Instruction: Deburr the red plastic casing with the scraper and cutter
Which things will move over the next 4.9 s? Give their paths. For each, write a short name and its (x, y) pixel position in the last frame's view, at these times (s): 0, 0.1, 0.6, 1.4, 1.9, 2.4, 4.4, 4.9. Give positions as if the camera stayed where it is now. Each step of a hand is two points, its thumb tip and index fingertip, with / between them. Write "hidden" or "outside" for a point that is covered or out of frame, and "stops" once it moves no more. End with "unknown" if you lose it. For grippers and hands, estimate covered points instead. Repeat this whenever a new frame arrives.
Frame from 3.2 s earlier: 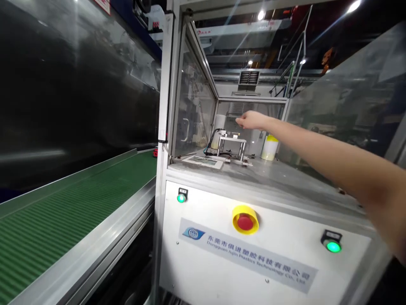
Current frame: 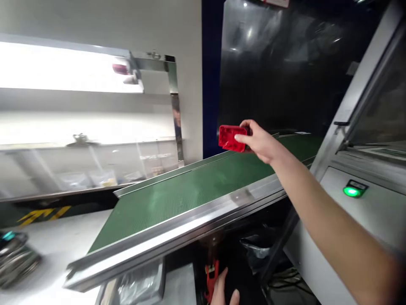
red plastic casing with black trim: (233, 138) (213, 189) outside hidden hidden outside hidden outside
left hand: (237, 285)/(228, 266) outside/(212, 272) outside unknown
right hand: (237, 136)/(239, 128) (222, 180)/(227, 170) outside outside outside outside outside outside

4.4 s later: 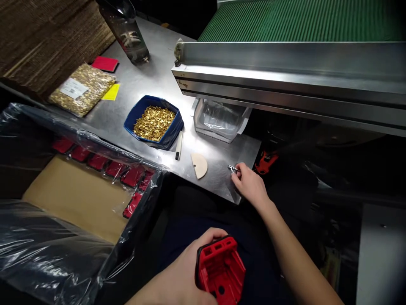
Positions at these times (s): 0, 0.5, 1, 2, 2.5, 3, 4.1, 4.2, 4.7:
red plastic casing with black trim: hidden (225, 258) (224, 260) (225, 265) (225, 261) (227, 265) (219, 255) (215, 252) (195, 240)
small metal clipper (cutter): (233, 169) (241, 229) (224, 245) (220, 235) (225, 221) (226, 164) stops
right hand: (234, 173)/(235, 170) (248, 246)/(242, 229) (236, 260)/(226, 250) (237, 248)/(226, 231) (241, 235)/(230, 221) (229, 170)/(228, 162) (233, 201)/(227, 200) (233, 206)/(227, 203) (196, 166)/(202, 155)

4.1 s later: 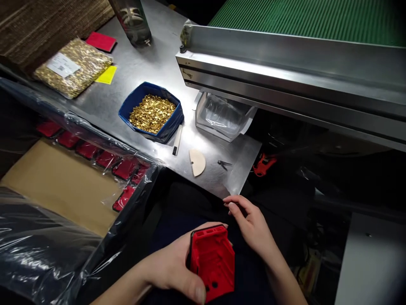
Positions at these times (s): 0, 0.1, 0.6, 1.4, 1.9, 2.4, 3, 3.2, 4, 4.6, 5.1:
red plastic casing with black trim: (213, 261) (208, 257) (188, 243) (207, 227) (214, 219) (221, 226) (222, 218) (220, 217) (210, 215) (211, 217) (217, 219)
beige half-round scraper pad: (198, 163) (198, 163) (195, 159) (245, 234) (240, 247) (243, 262) (248, 245) (247, 246) (246, 217) (232, 189) (232, 189)
left hand: (203, 303)/(226, 228) (199, 274)/(218, 223) (164, 238)/(198, 205) (213, 263)/(213, 199) (227, 249)/(215, 195) (234, 266)/(221, 196) (203, 197)/(224, 208) (203, 198)/(220, 201) (209, 208)/(207, 186) (215, 221)/(215, 192) (213, 211)/(227, 199)
right hand: (230, 204)/(224, 201) (230, 208)/(223, 205) (194, 164)/(201, 153) (233, 233)/(236, 222) (237, 257)/(237, 252) (248, 265)/(241, 266) (237, 248)/(242, 242) (241, 246)/(242, 240) (237, 213)/(238, 209) (230, 244)/(217, 227) (217, 246)/(213, 241)

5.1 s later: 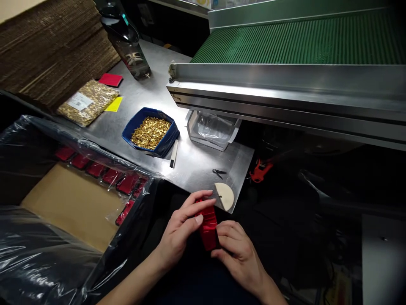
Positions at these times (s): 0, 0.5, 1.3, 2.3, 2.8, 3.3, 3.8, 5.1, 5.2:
red plastic casing with black trim: (208, 225) (212, 235) (211, 243) (212, 247) (215, 248) (214, 248) (209, 240) (216, 239) (215, 241)
left hand: (201, 217)/(215, 204) (205, 205)/(218, 201) (212, 222)/(218, 209) (211, 221)/(224, 222) (214, 223)/(226, 225) (212, 224)/(225, 223) (206, 208)/(218, 209) (215, 224)/(222, 209) (215, 221)/(220, 208)
right hand: (211, 254)/(207, 249) (218, 262)/(214, 261) (217, 257)/(212, 262) (215, 248)/(213, 260) (228, 236)/(219, 253) (222, 248)/(217, 255) (211, 241)/(211, 257) (215, 238)/(215, 252) (213, 240)/(215, 255)

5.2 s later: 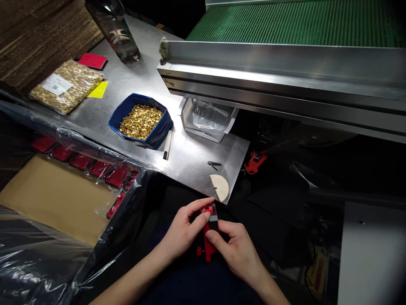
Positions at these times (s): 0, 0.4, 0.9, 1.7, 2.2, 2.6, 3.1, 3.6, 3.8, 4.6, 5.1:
red plastic casing with black trim: (209, 231) (204, 225) (207, 215) (187, 229) (188, 225) stops
beige half-round scraper pad: (220, 187) (220, 187) (220, 187) (218, 182) (209, 221) (196, 222) (191, 225) (193, 223) (205, 227) (220, 223) (218, 227)
left hand: (210, 212)/(215, 200) (201, 197)/(208, 204) (190, 188)/(200, 195) (182, 200)/(196, 201) (187, 199)/(198, 203) (190, 199)/(198, 208) (190, 198)/(199, 208) (190, 197)/(198, 207) (188, 197)/(198, 206) stops
right hand: (208, 231)/(210, 244) (206, 233)/(204, 237) (217, 214)/(209, 220) (216, 188)/(225, 176) (214, 228)/(210, 221) (200, 231)/(204, 232) (197, 232)/(201, 235) (199, 229)/(201, 229) (205, 233)/(208, 234) (231, 212)/(212, 220) (219, 222)/(214, 211)

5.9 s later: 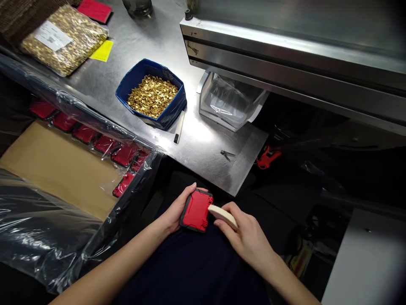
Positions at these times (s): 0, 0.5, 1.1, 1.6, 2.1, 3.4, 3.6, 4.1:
red plastic casing with black trim: (197, 210) (198, 212) (197, 213) (196, 210) (197, 212) (194, 215) (193, 217) (190, 208)
beige half-round scraper pad: (223, 216) (210, 218) (207, 220) (211, 218) (213, 216) (213, 178) (201, 160) (201, 155)
left hand: (197, 184)/(207, 192) (200, 185)/(208, 196) (202, 186)/(209, 196) (201, 185)/(208, 196) (201, 186)/(208, 198) (195, 187)/(205, 195) (190, 192)/(203, 193) (185, 187)/(199, 185)
right hand: (218, 222)/(217, 215) (208, 221)/(210, 223) (207, 223)/(210, 225) (205, 217)/(210, 220) (205, 219)/(209, 222) (208, 176)/(215, 183) (214, 152)/(219, 152) (269, 160)/(261, 152)

